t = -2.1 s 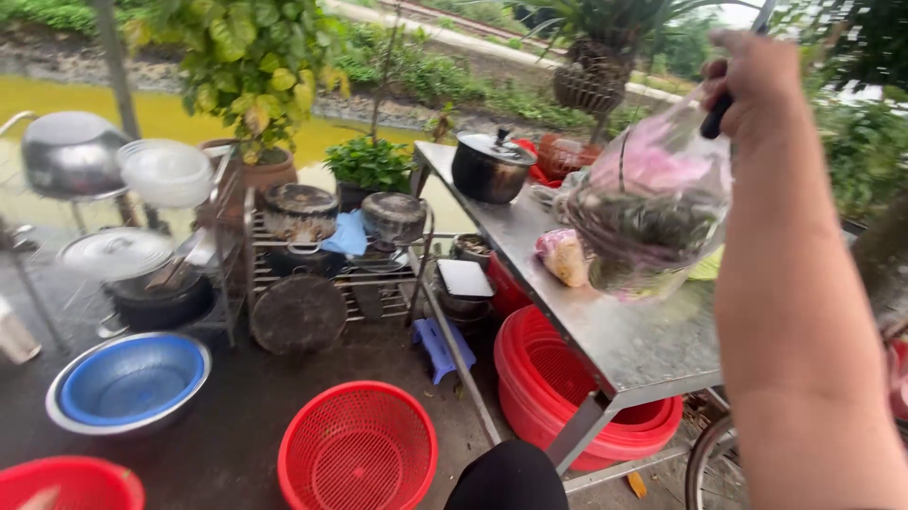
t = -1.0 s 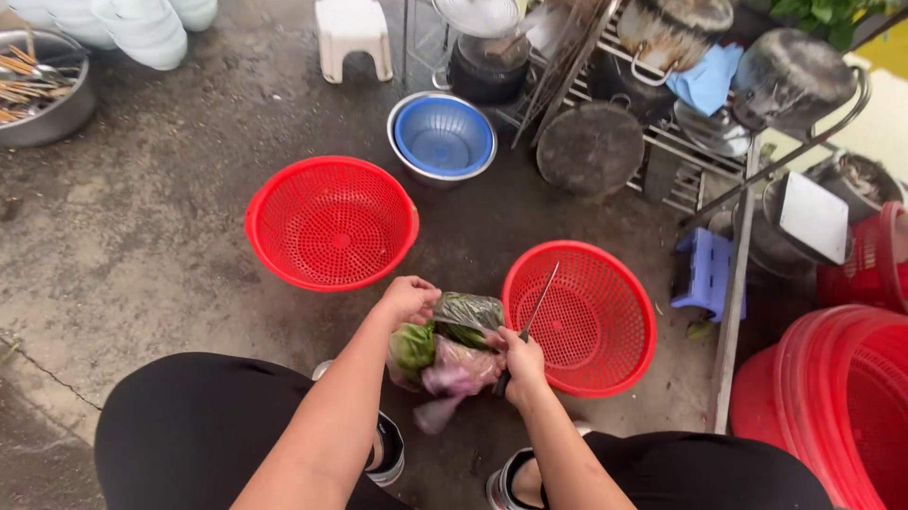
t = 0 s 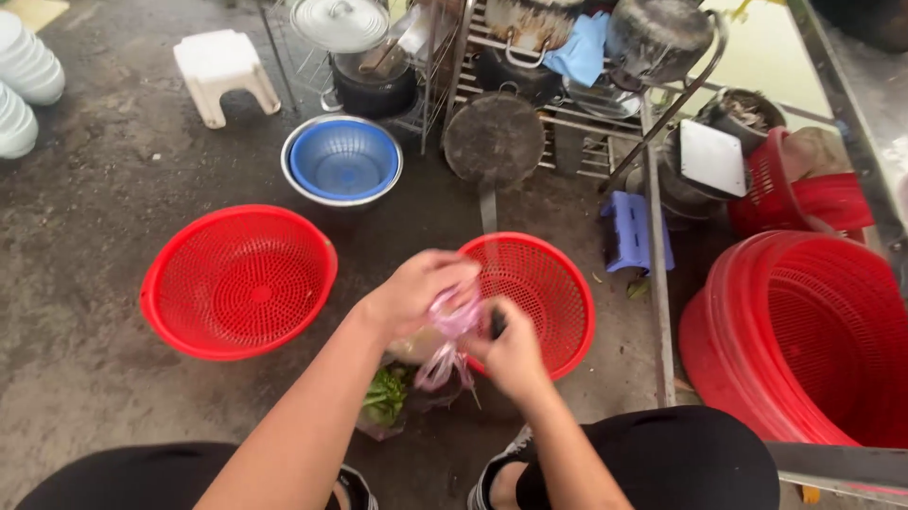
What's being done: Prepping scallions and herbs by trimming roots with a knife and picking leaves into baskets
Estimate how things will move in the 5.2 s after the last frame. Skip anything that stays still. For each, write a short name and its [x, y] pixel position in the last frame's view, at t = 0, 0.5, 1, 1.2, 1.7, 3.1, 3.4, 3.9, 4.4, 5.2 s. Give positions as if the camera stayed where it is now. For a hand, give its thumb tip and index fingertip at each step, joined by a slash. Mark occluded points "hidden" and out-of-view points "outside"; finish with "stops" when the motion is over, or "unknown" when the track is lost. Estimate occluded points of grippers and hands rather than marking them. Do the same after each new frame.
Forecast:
plastic bag of greens: [418, 366] [405, 359] [394, 324] [382, 323] [372, 330] [372, 257] stops
black-handled knife: [492, 269] hidden hidden hidden [452, 346] [471, 290] [461, 279] [552, 190] [442, 262] [427, 313]
bunch of scallions: hidden hidden hidden hidden hidden [380, 239] [387, 240] [359, 252] [387, 330] [347, 331]
left hand: [478, 275]/[470, 294] [444, 401]/[440, 406] [418, 325]/[421, 327] [420, 325]/[427, 317] [431, 319]/[430, 317] [395, 169]/[408, 169] [409, 161]/[424, 153] [364, 156]/[379, 146] [424, 278]/[445, 290] [426, 314]/[414, 331]

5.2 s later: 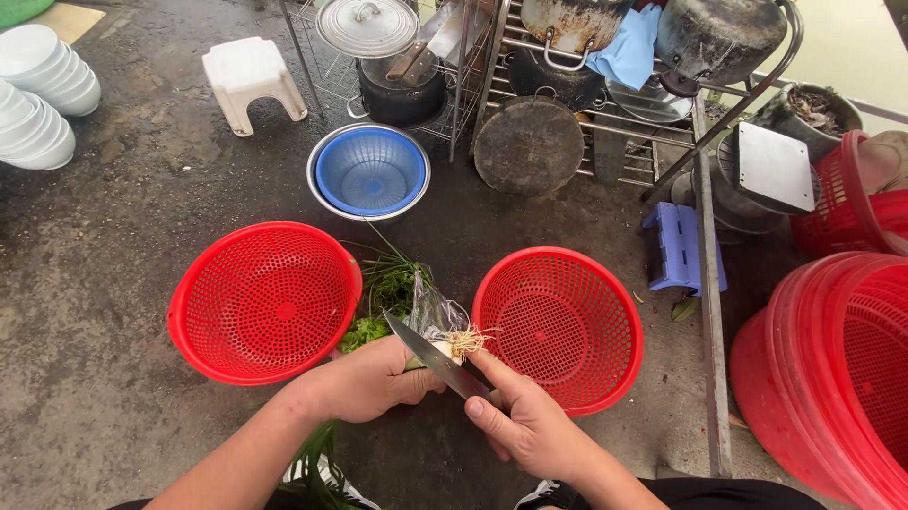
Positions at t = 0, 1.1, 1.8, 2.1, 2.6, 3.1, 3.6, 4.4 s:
black-handled knife: [451, 371] [471, 379] [556, 344] [528, 307] [527, 258] [634, 200] outside outside
bunch of scallions: [362, 397] [359, 397] [361, 350] [402, 361] [448, 347] [511, 319] [730, 204] outside
left hand: [451, 379]/[437, 394] [451, 393]/[418, 395] [385, 263]/[396, 274] [430, 270]/[446, 276] [473, 258]/[481, 245] [510, 318]/[456, 217] [560, 328]/[565, 352] [508, 304]/[500, 314]
right hand: [467, 404]/[456, 347] [470, 393]/[448, 355] [556, 306]/[541, 329] [492, 338]/[509, 281] [461, 321]/[514, 244] [518, 264]/[569, 248] [870, 93]/outside outside

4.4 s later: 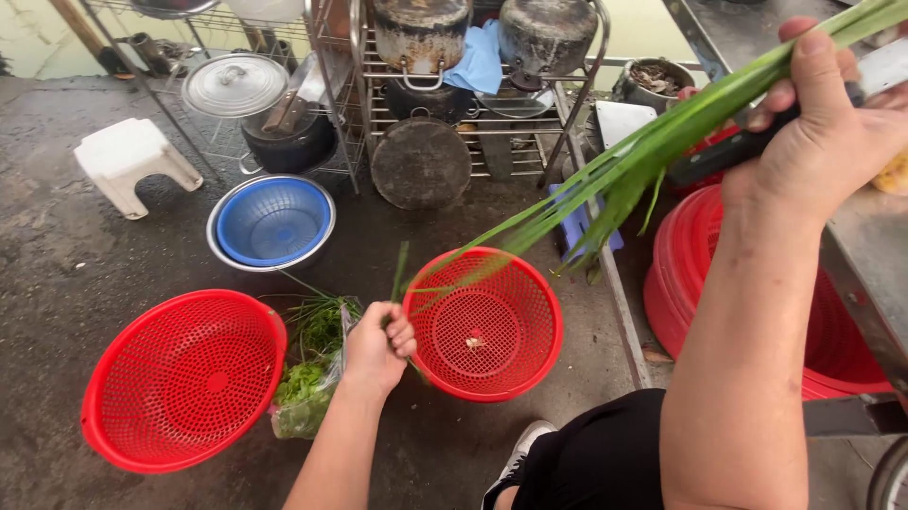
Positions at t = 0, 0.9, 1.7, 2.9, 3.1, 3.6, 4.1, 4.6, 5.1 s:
black-handled knife: [837, 96] [757, 132] [689, 179] [785, 107] [779, 102] [665, 134] [691, 138] [711, 128] [721, 127]
bunch of scallions: [674, 135] [647, 171] [551, 199] [628, 158] [628, 155] [551, 178] [563, 174] [573, 163] [583, 170]
left hand: [398, 310]/[391, 321] [488, 252]/[519, 245] [412, 344]/[407, 361] [452, 304]/[475, 298] [422, 289]/[436, 283] [379, 346]/[396, 357] [517, 369]/[513, 340] [500, 305]/[488, 292] [453, 362]/[453, 368]
right hand: [811, 32]/[878, 32] [776, 40]/[760, 39] [765, 103]/[793, 116] [750, 52]/[797, 71] [732, 60]/[795, 56] [594, 98]/[655, 94] [649, 92]/[701, 83] [660, 86]/[723, 75] [678, 70]/[738, 74]

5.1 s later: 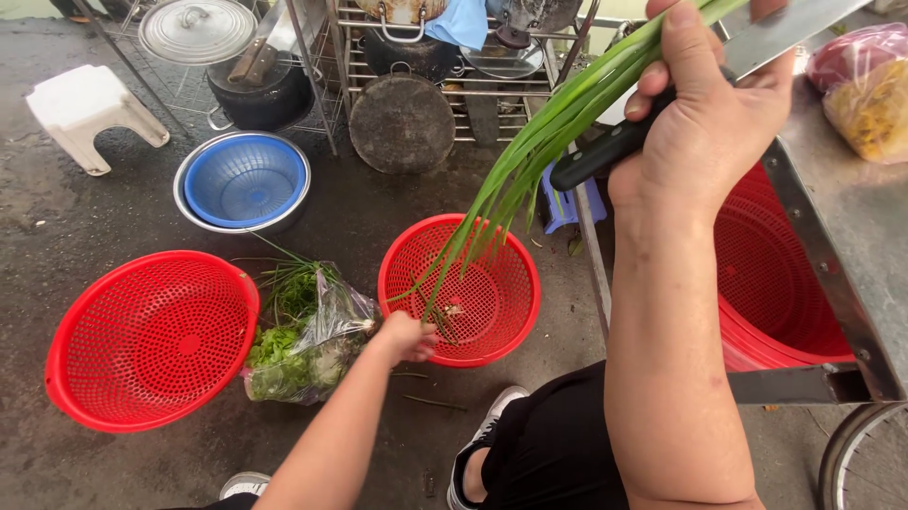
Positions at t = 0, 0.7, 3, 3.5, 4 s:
black-handled knife: [717, 74] [512, 89] [466, 184] [489, 181] hidden
bunch of scallions: [567, 120] [461, 179] [124, 392] stops
left hand: [433, 327]/[434, 333] [433, 248]/[437, 239] unknown
right hand: [676, 6]/[740, 12] [452, 102]/[451, 98] [438, 197]/[458, 190] [455, 190]/[475, 181] unknown

